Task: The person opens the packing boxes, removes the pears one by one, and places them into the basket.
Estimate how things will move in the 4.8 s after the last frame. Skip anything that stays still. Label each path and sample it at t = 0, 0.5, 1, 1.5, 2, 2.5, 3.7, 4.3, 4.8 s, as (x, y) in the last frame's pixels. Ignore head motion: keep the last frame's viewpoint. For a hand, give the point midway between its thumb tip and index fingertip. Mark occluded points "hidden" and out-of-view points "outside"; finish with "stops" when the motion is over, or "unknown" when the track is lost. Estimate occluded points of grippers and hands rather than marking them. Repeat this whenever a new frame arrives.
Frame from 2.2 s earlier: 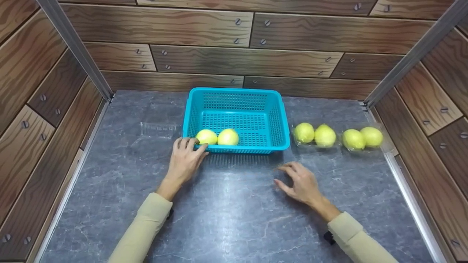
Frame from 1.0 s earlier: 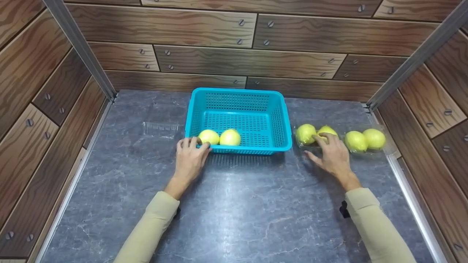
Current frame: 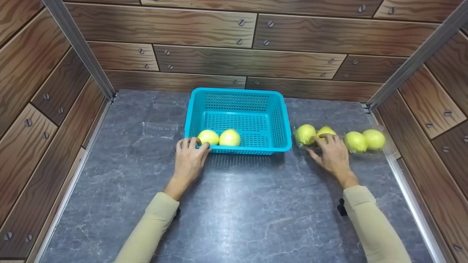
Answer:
clear plastic clamshell box with two pears: (317, 137) (316, 137) (316, 140) (317, 147) (315, 155) (315, 160) (310, 177) (298, 183) (286, 186)
right hand: (314, 147) (315, 147) (315, 152) (314, 160) (312, 167) (311, 174) (305, 193) (293, 199) (282, 202)

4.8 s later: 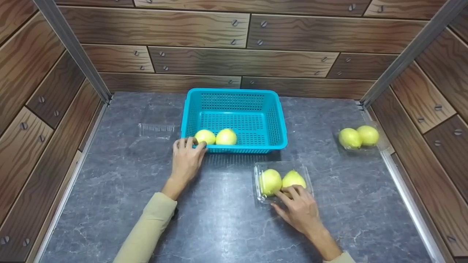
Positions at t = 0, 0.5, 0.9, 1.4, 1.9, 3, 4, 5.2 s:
clear plastic clamshell box with two pears: (283, 183) (270, 184) (263, 186) (256, 187) (255, 186) (255, 187) (255, 187) (247, 190)
left hand: (214, 150) (214, 150) (214, 150) (214, 150) (214, 151) (245, 185) (253, 199) (242, 199)
right hand: (279, 199) (267, 201) (259, 202) (252, 203) (253, 203) (274, 195) (276, 195) (272, 202)

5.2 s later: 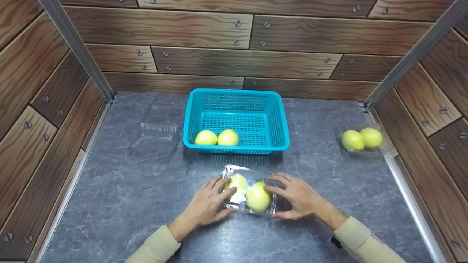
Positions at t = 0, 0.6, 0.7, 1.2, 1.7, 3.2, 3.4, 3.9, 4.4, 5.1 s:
clear plastic clamshell box with two pears: (249, 191) (242, 193) (241, 193) (239, 194) (236, 194) stops
left hand: (243, 200) (236, 198) (235, 197) (232, 196) (231, 195) (215, 194) (218, 195) (221, 199) (223, 200) (225, 201)
right hand: (274, 203) (268, 205) (267, 205) (263, 207) (259, 209) (266, 208) (265, 209) (264, 211) (260, 212) (257, 214)

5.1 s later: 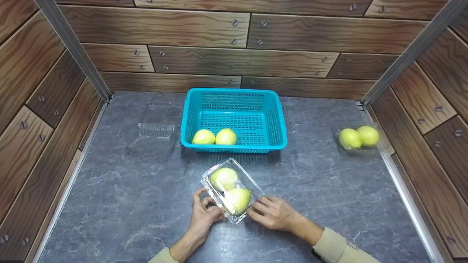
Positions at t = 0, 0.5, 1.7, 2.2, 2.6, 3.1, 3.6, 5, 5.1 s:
left hand: (223, 200) (224, 198) (223, 197) (223, 197) (223, 196) (221, 197) (223, 197) (211, 177) (212, 175)
right hand: (256, 213) (254, 210) (253, 212) (252, 213) (252, 212) (257, 204) (263, 198) (272, 196) (272, 196)

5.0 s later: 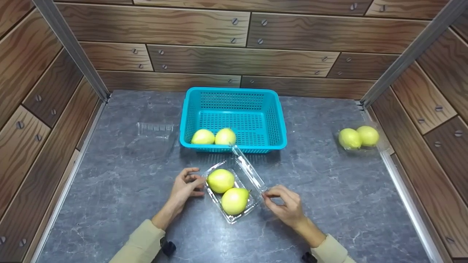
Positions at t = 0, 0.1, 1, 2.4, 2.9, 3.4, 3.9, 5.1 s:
clear plastic clamshell box with two pears: (231, 191) (231, 191) (231, 190) (234, 196) (237, 199) (238, 202) (238, 206) (238, 211)
left hand: (211, 177) (211, 175) (219, 159) (222, 178) (222, 185) (221, 193) (221, 199) (220, 206)
right hand: (272, 197) (272, 197) (272, 197) (277, 185) (276, 178) (275, 174) (272, 170) (267, 166)

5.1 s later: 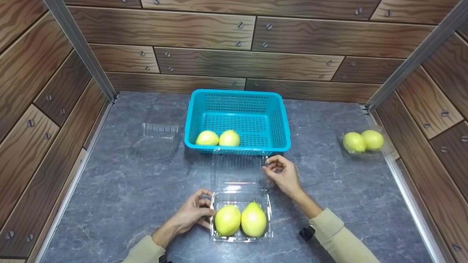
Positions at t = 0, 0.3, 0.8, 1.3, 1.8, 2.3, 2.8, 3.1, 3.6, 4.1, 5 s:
left hand: (223, 207) (223, 209) (223, 209) (223, 208) (223, 206) (224, 204) (224, 204) (224, 204) (224, 204) (223, 197) (235, 215)
right hand: (270, 169) (269, 171) (269, 172) (268, 172) (268, 173) (270, 171) (275, 180) (274, 189) (273, 199) stops

